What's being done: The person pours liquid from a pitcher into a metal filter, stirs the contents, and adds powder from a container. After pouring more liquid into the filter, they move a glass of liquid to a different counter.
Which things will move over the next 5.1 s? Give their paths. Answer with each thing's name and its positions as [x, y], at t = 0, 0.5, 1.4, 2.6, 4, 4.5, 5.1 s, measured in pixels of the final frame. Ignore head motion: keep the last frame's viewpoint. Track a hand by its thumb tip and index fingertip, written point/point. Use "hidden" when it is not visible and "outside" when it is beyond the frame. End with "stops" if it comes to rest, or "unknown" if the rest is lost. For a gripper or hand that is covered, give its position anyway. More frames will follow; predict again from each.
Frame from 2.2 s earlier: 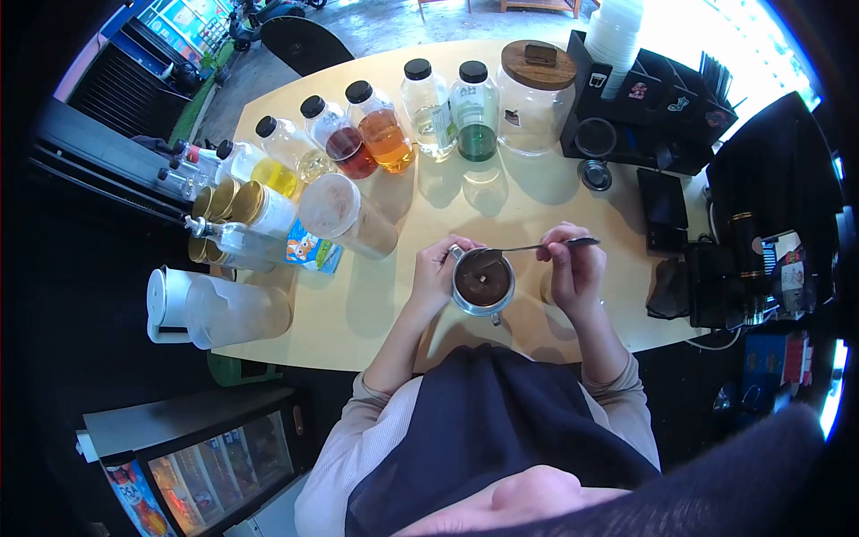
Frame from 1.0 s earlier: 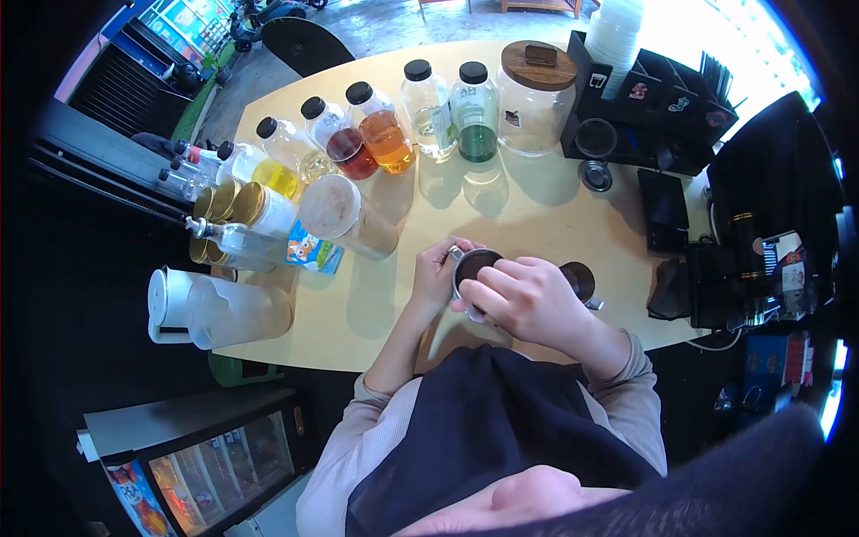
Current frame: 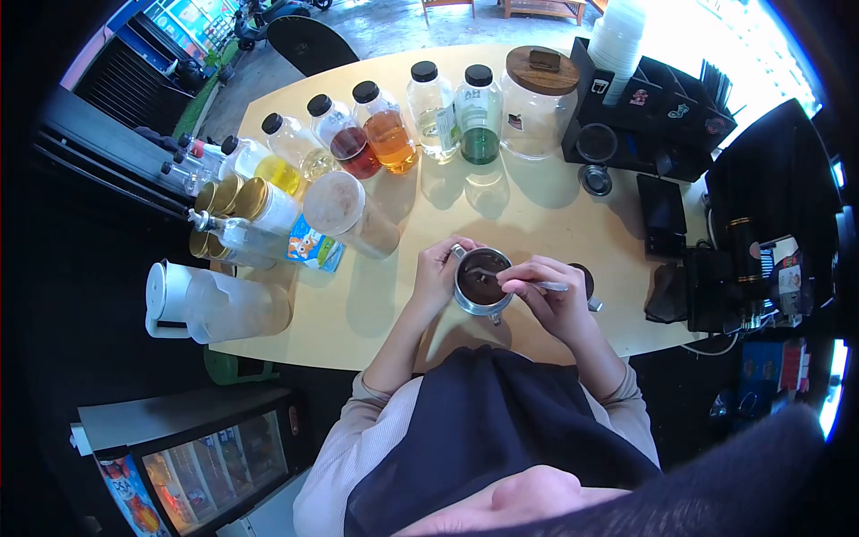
long metal spoon: [515, 281] [525, 279] [515, 285] [521, 275] [522, 275] [518, 260] [501, 238]
right hand: [505, 284]/[507, 275] [511, 283]/[515, 271] [505, 286]/[507, 282] [504, 278]/[514, 270] [503, 274]/[509, 265] [502, 265]/[510, 262] [498, 247]/[499, 239]

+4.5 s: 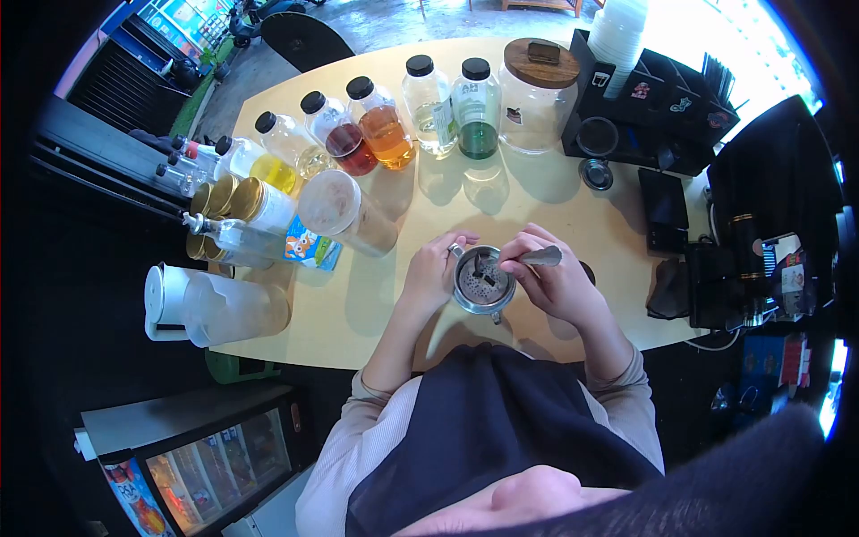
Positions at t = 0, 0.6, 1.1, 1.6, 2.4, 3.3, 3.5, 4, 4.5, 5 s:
long metal spoon: [518, 260] [499, 237] [501, 241] [513, 246] [524, 247] [514, 288] [519, 295] [583, 243] [540, 306] [564, 331]
left hand: [462, 235]/[474, 237] [462, 237]/[473, 236] [461, 236]/[475, 236] [463, 234]/[476, 237] [467, 232]/[472, 236] [466, 232]/[471, 235] [467, 232]/[472, 235] [464, 237]/[474, 243] [452, 250]/[465, 254] [449, 253]/[455, 253]
right hand: [502, 265]/[509, 262] [497, 247]/[498, 239] [501, 247]/[498, 239] [504, 251]/[505, 243] [505, 259]/[517, 251] [495, 297]/[508, 283] [495, 305]/[504, 287] [615, 239]/[591, 240] [535, 300]/[542, 303] [548, 313]/[552, 310]

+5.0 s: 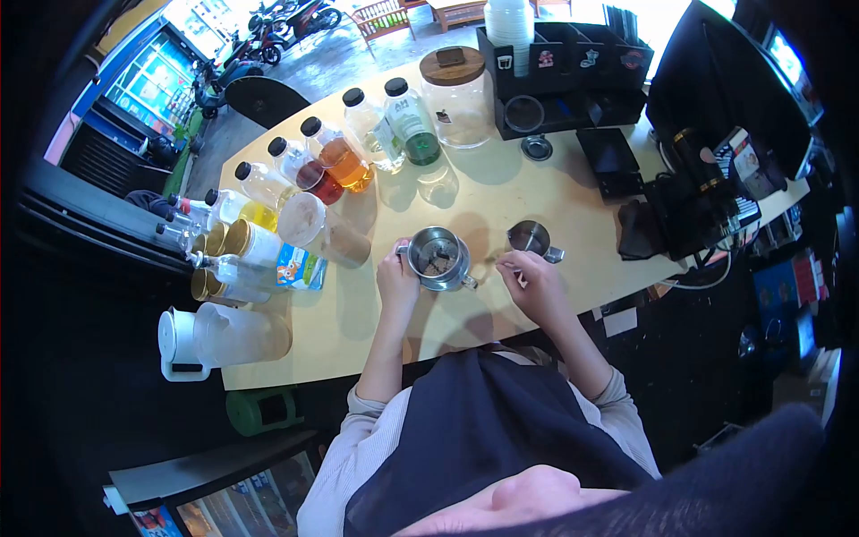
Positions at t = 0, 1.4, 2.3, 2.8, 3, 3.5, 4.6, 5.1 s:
long metal spoon: [510, 270] [482, 268] stops
metal drip filter: [436, 255] [434, 255] [417, 247] [434, 254] [437, 256] [437, 257] stops
small steel pitcher: [529, 239] [529, 239] [520, 223] [496, 209] [482, 214] [470, 222] [452, 220] [449, 223]
left hand: [405, 239]/[414, 241] [408, 241]/[423, 244] [372, 222]/[403, 225] [391, 229]/[421, 234] [394, 231]/[424, 236] [403, 232]/[427, 238] stops
right hand: [501, 266]/[505, 263] [544, 245]/[545, 258] [546, 223]/[548, 242] [530, 198]/[539, 218] [512, 198]/[520, 213] [490, 200]/[505, 211] [456, 203]/[490, 200] [449, 215]/[483, 204]

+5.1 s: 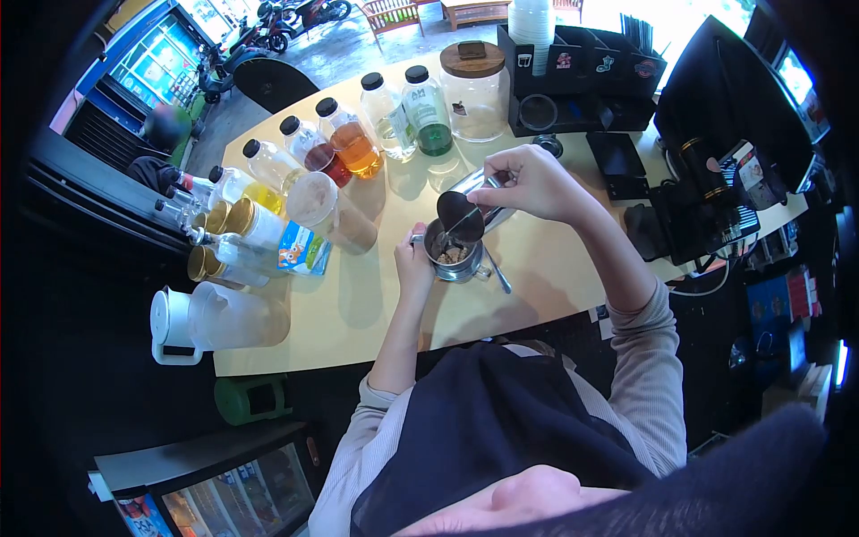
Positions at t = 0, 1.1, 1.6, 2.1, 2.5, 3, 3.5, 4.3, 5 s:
metal drip filter: [454, 250] [452, 249] [452, 246] [450, 246] [448, 247] [446, 247] [427, 239] [435, 233] [519, 214]
small steel pitcher: [471, 208] [464, 197] [488, 202] [481, 182] [519, 221] [516, 237] stops
left hand: [421, 219]/[437, 230] [418, 219]/[434, 230] [418, 218]/[436, 232] [416, 219]/[436, 233] [408, 220]/[435, 230] [409, 217]/[432, 232] [391, 210]/[414, 218] [390, 197]/[414, 215] [479, 184]/[494, 188]
right hand: [474, 199]/[506, 191] [464, 185]/[494, 176] [490, 190]/[521, 179] [503, 159]/[521, 176] [543, 214]/[551, 226] [545, 224]/[548, 236] [558, 225]/[549, 229] [559, 234]/[575, 222] [499, 241]/[532, 185]

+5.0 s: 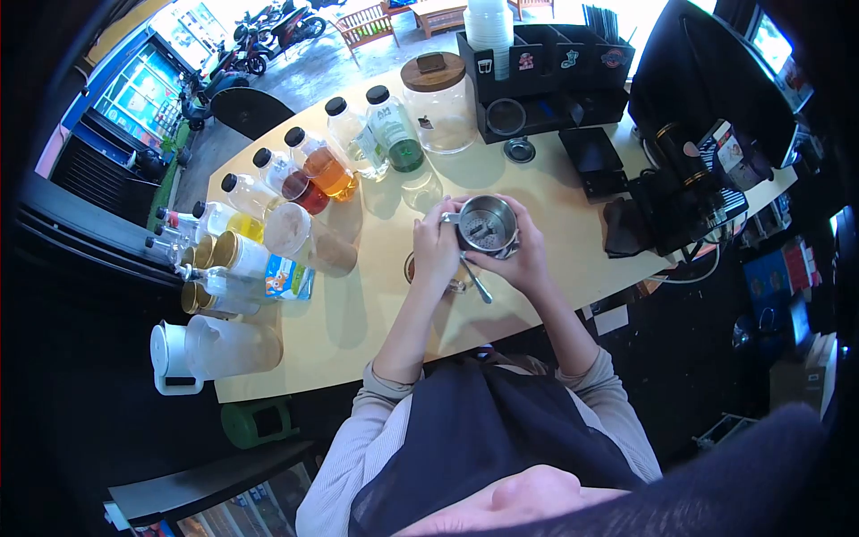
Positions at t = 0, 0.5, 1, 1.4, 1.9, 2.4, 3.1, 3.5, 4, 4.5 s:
glass mug with handle: [413, 270] [413, 270] [423, 268] [429, 273] [438, 300] [466, 355] [609, 440] [700, 452] [751, 421] [799, 347]
left hand: [443, 201]/[460, 202] [401, 246]/[417, 228] [445, 291]/[419, 250] [457, 288]/[432, 260] [459, 301]/[441, 281] [483, 345]/[470, 320] [594, 422]/[601, 397] [676, 442]/[687, 426] [723, 422]/[736, 401] [781, 356]/[788, 335]
right hand: [466, 256]/[494, 196] [476, 242]/[503, 197] [486, 263]/[515, 222] [440, 299]/[457, 297] [438, 318]/[473, 325] [461, 364]/[473, 370] [586, 437]/[586, 455] [675, 451]/[671, 456] [729, 423]/[725, 432] [780, 355]/[778, 358]

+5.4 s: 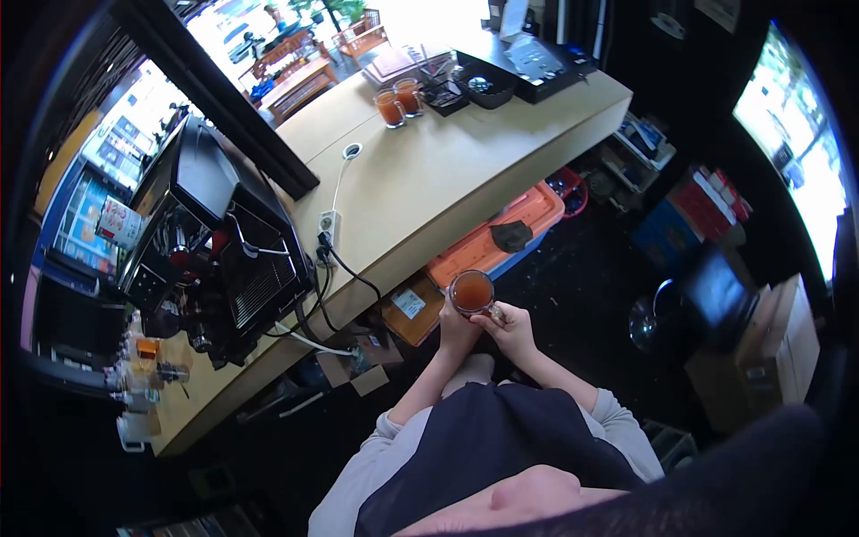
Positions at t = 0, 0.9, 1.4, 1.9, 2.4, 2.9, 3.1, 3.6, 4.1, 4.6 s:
glass mug with handle: [471, 293] [392, 158] [384, 146] [370, 130] [367, 123] stops
left hand: [490, 302]/[468, 285] [409, 169]/[389, 161] [393, 156]/[381, 152] [386, 146]/[370, 140] [380, 133]/[370, 134] [383, 132]/[372, 126] [384, 134]/[375, 127] [359, 144]/[337, 139] [422, 174]/[409, 164] [378, 256]/[360, 246]
right hand: [472, 317]/[482, 317] [395, 173]/[397, 172] [386, 153]/[389, 154] [380, 129]/[380, 135] [382, 126]/[380, 125] [388, 130]/[382, 121] [386, 132]/[382, 121] [442, 126]/[437, 115] [427, 176]/[416, 153] [392, 254]/[374, 230]

